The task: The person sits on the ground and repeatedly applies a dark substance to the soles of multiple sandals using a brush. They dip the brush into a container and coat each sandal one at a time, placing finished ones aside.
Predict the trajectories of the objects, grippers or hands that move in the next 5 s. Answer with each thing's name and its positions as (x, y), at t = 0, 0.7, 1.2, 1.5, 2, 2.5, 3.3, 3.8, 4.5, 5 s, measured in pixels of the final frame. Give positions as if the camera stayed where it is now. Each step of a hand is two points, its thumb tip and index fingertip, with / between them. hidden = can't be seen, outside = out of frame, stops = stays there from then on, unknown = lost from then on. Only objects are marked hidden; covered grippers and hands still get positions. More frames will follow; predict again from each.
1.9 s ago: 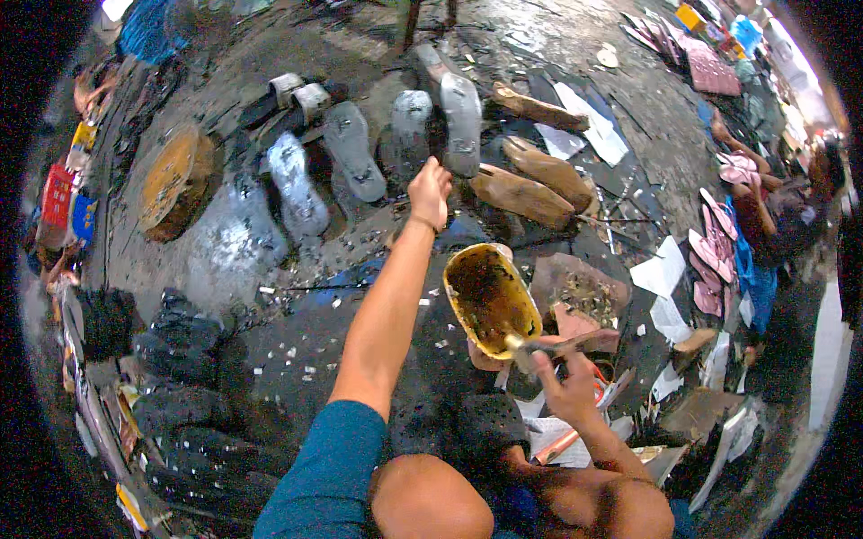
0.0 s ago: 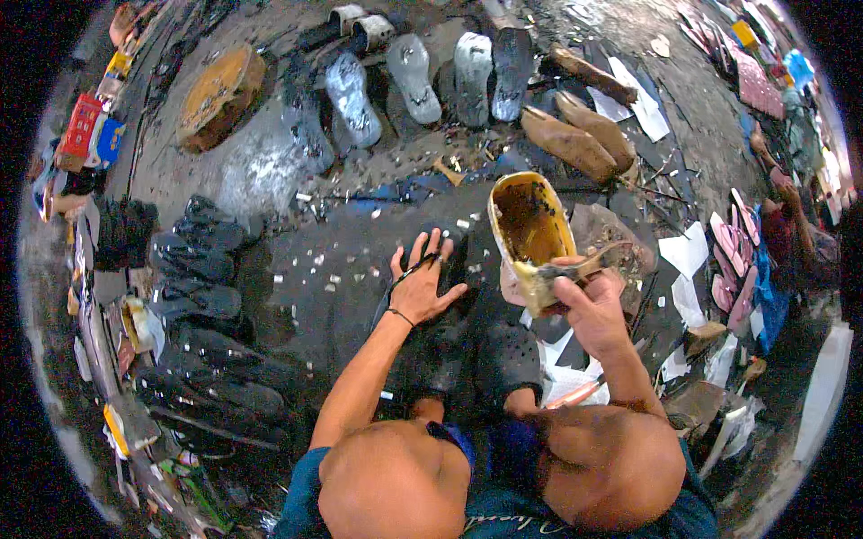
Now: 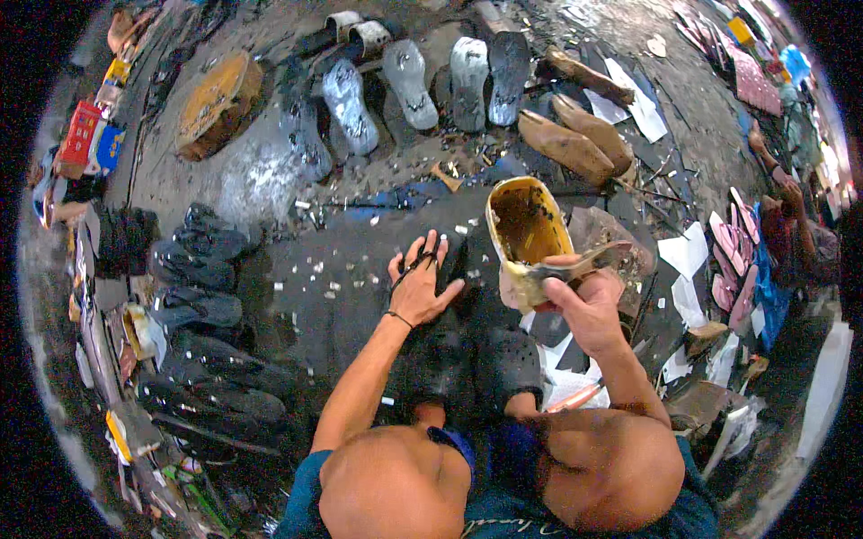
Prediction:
wooden-handled glue brush: (564, 272) (487, 210) (516, 163) (469, 303) (577, 314) (439, 305) (453, 392) (482, 285) (557, 228) (575, 293)
black flip-flop sandal: (426, 279) (408, 291) (406, 293) (357, 303) (362, 314) (373, 223) (408, 215) (329, 209) (276, 151) (276, 151)
black flip-flop sandal: (197, 307) (197, 307) (197, 307) (197, 307) (197, 307) (197, 307) (197, 307) (197, 307) (178, 297) (392, 316)
left hand: (461, 283)/(444, 242) (358, 253)/(411, 232) (359, 262)/(413, 228) (316, 285)/(345, 268) (356, 321)/(387, 317) (344, 250)/(386, 236) (384, 216)/(425, 213) (301, 221)/(318, 205) (205, 274)/(199, 272) (418, 341)/(394, 308)
right hand: (546, 285)/(543, 262) (465, 229)/(468, 200) (489, 182)/(489, 166) (465, 318)/(456, 303) (573, 342)/(577, 319) (437, 314)/(417, 288) (444, 372)/(411, 356) (448, 306)/(446, 287) (548, 231)/(560, 222) (570, 299)/(579, 269)

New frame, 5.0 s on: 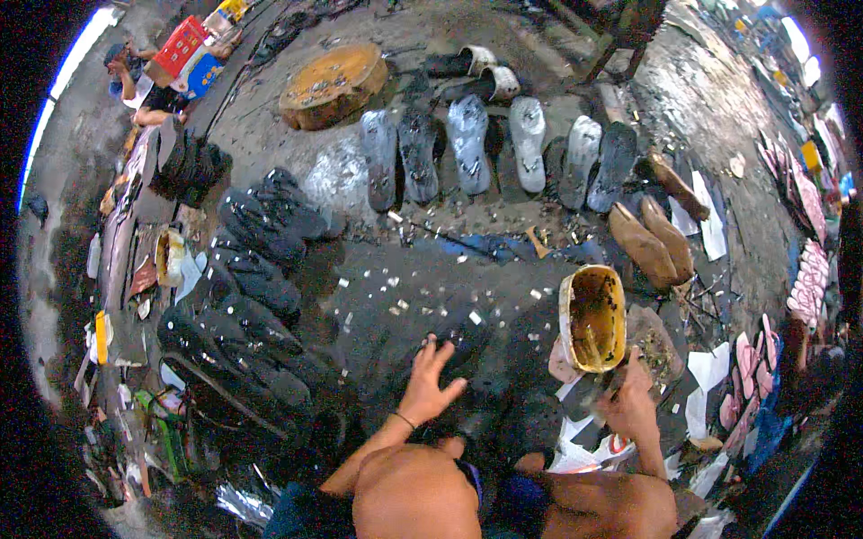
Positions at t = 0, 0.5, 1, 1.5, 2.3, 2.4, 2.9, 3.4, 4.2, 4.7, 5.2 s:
wooden-handled glue brush: (614, 381) (577, 280) (546, 319) (604, 264) (610, 401) (617, 362) (532, 381) (516, 390) (524, 344) (503, 392) (567, 363)
black flip-flop sandal: (452, 353) (492, 348) (495, 327) (487, 335) (444, 343) (466, 317) (476, 258) (523, 279) (490, 274) (474, 277) (519, 210)
left hand: (461, 382)/(450, 346) (472, 286)/(504, 292) (447, 289)/(503, 293) (446, 292)/(495, 280) (416, 343)/(443, 344) (438, 313)/(464, 319) (432, 279)/(469, 275) (484, 279)/(520, 289) (449, 275)/(486, 277) (435, 277)/(466, 272) (455, 233)/(467, 234)
right hand: (608, 385)/(623, 361) (553, 293)/(555, 276) (533, 331)/(539, 312) (578, 273)/(583, 257) (594, 417)/(597, 397) (596, 374)/(599, 354) (523, 373)/(529, 346) (518, 378)/(507, 356) (489, 382)/(475, 360) (488, 391)/(478, 354) (549, 372)/(548, 362)

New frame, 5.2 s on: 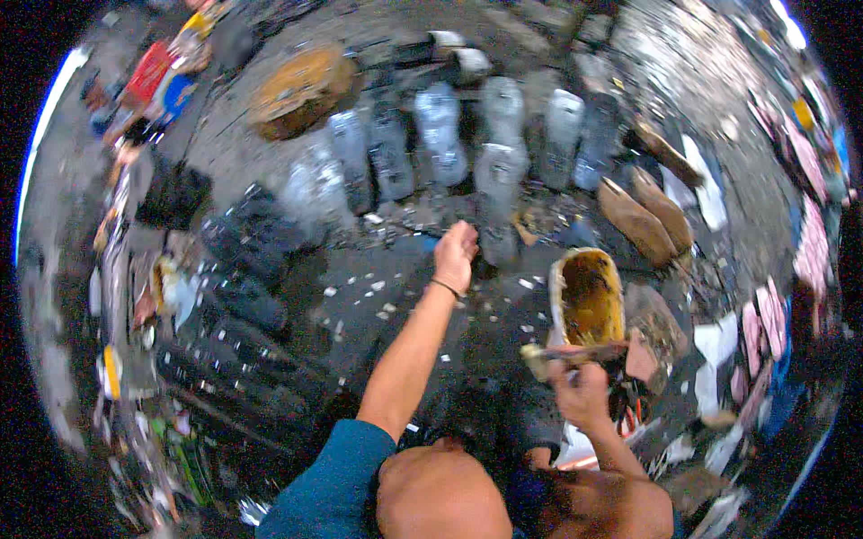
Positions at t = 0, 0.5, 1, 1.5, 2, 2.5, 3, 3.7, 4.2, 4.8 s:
wooden-handled glue brush: (573, 356) (640, 321) (599, 387) (583, 273) (564, 289) (606, 222) (614, 291) (558, 304) (572, 311) (548, 384)
black flip-flop sandal: (243, 249) (245, 234) (450, 342) (499, 326) (491, 330) (510, 339) (433, 342) (531, 271) (482, 257) (515, 254)
left hand: (456, 223)/(468, 223) (274, 207)/(259, 212) (479, 367)/(468, 329) (458, 275)/(494, 279) (438, 288)/(479, 280) (451, 295)/(504, 279) (393, 346)/(427, 344) (482, 269)/(518, 274) (427, 267)/(470, 260) (457, 260)/(494, 264)
right hand: (555, 365)/(554, 354) (627, 331)/(640, 326) (589, 397)/(597, 393) (554, 285)/(561, 255) (555, 300)/(555, 286) (583, 241)/(589, 222) (611, 292)/(614, 285) (554, 308)/(556, 282) (533, 341)/(533, 315) (507, 422)/(496, 397)

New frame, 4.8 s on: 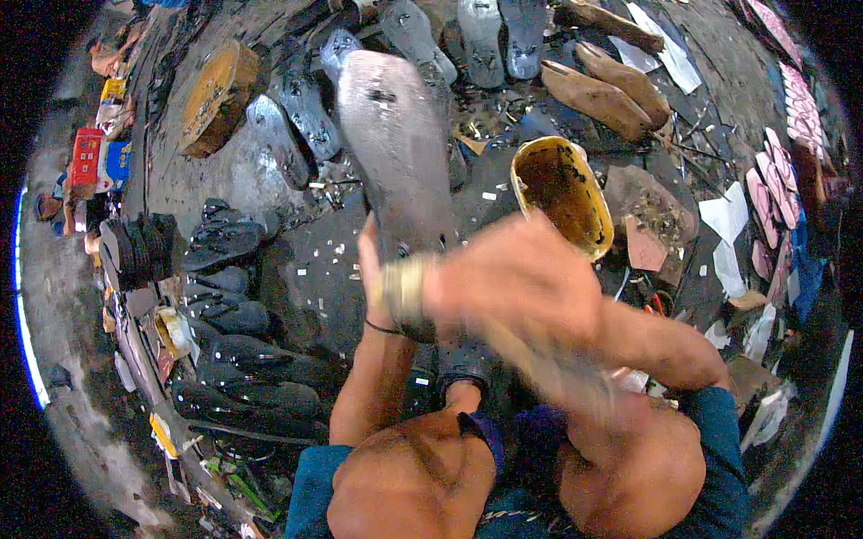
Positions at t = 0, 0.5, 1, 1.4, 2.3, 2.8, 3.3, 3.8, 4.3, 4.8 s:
wooden-handled glue brush: (492, 330) (466, 116) (522, 297) (565, 262) (612, 209) (623, 258) (564, 236) (504, 146) (523, 137) (498, 288)
black flip-flop sandal: (399, 189) (446, 213) (378, 224) (365, 138) stops
black flip-flop sandal: (216, 282) (216, 282) (216, 282) (216, 282) (240, 244) (404, 326) (375, 310) (422, 294) (423, 296) (373, 311)
black flip-flop sandal: (222, 244) (222, 244) (222, 244) (222, 244) (257, 200) (342, 193) stops
left hand: (367, 216)/(409, 203) (402, 234)/(447, 226) (381, 244)/(383, 227) (324, 202)/(323, 197) (227, 260)/(220, 255) (425, 319)/(411, 297) (356, 279)/(374, 251) (370, 258)/(417, 234) (379, 258)/(427, 229) (330, 289)/(367, 255)
right hand: (461, 387)/(420, 370) (444, 206)/(424, 192) (505, 318)/(500, 298) (545, 284)/(546, 266) (595, 218)/(602, 205) (607, 268)/(625, 254) (524, 268)/(518, 237) (474, 171)/(471, 151) (488, 164)/(490, 140) (498, 286)/(490, 270)

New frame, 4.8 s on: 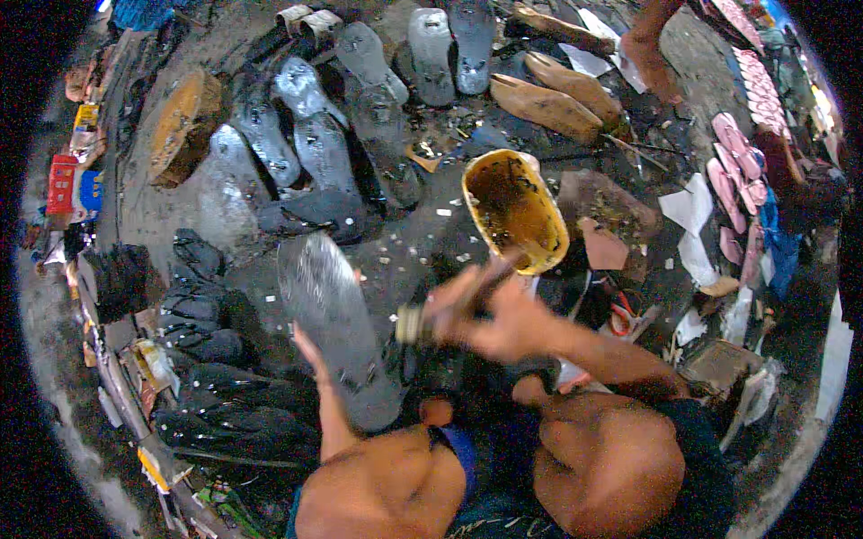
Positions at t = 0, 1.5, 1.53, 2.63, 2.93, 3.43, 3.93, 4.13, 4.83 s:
wooden-handled glue brush: (456, 300) (392, 278) (392, 323) (488, 124) (557, 224) (571, 235) (530, 192) (582, 245) (471, 228)
black flip-flop sandal: (340, 330) (389, 222) (373, 219) (362, 239) (423, 127) (426, 113) stops
black flip-flop sandal: (311, 217) (311, 217) (311, 217) (311, 217) (311, 217) (320, 222) (361, 309) (355, 300) (374, 303)
left hand: (298, 311)/(331, 276) (333, 267)/(378, 243) (334, 266)/(381, 243) (339, 252)/(370, 232) (399, 143)/(420, 133) (307, 234)/(314, 193) (332, 306)/(321, 287) (340, 347)/(327, 332) (331, 267)/(357, 242)
right hand: (455, 299)/(446, 284) (401, 328)/(360, 305) (399, 328)/(360, 303) (470, 144)/(472, 130) (532, 236)/(533, 225) (554, 244)/(558, 238) (509, 199)/(531, 192) (566, 250)/(589, 244) (440, 261)/(431, 230)

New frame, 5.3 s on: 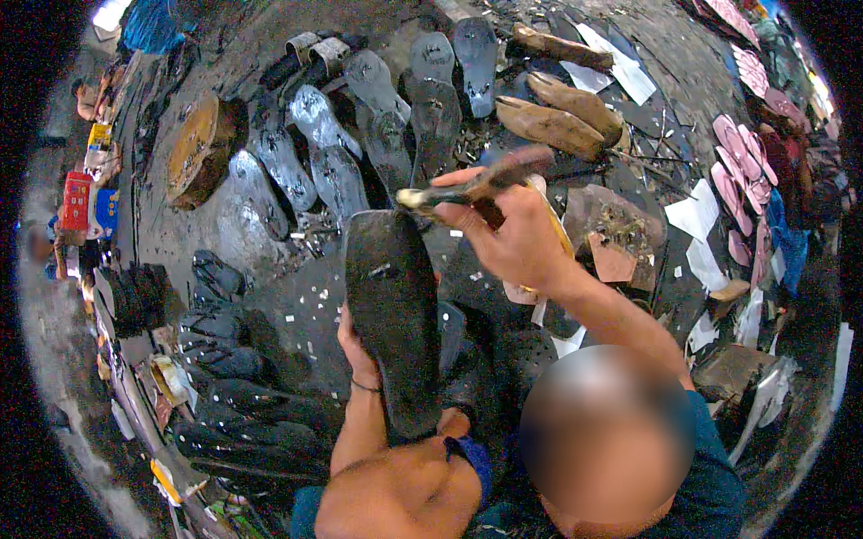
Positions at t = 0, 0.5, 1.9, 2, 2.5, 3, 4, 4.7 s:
wooden-handled glue brush: (472, 186) (465, 180) (543, 213) (508, 233) (451, 368) (405, 406) (529, 264) (583, 301)
black flip-flop sandal: (395, 321) (406, 321) (377, 265) (380, 263) (344, 240) (380, 238) (312, 260) (316, 239)
left hand: (341, 293)/(400, 261) (350, 298)/(404, 262) (355, 267)/(390, 252) (353, 267)/(389, 251) (327, 262)/(357, 254) (347, 250)/(391, 235) (304, 279)/(319, 265) (466, 361)/(454, 319)
right hand: (447, 217)/(437, 190) (437, 210)/(428, 189) (536, 220)/(518, 203) (488, 253)/(477, 228) (439, 379)/(408, 364) (416, 389)/(387, 379) (506, 277)/(508, 263) (580, 319)/(586, 299)

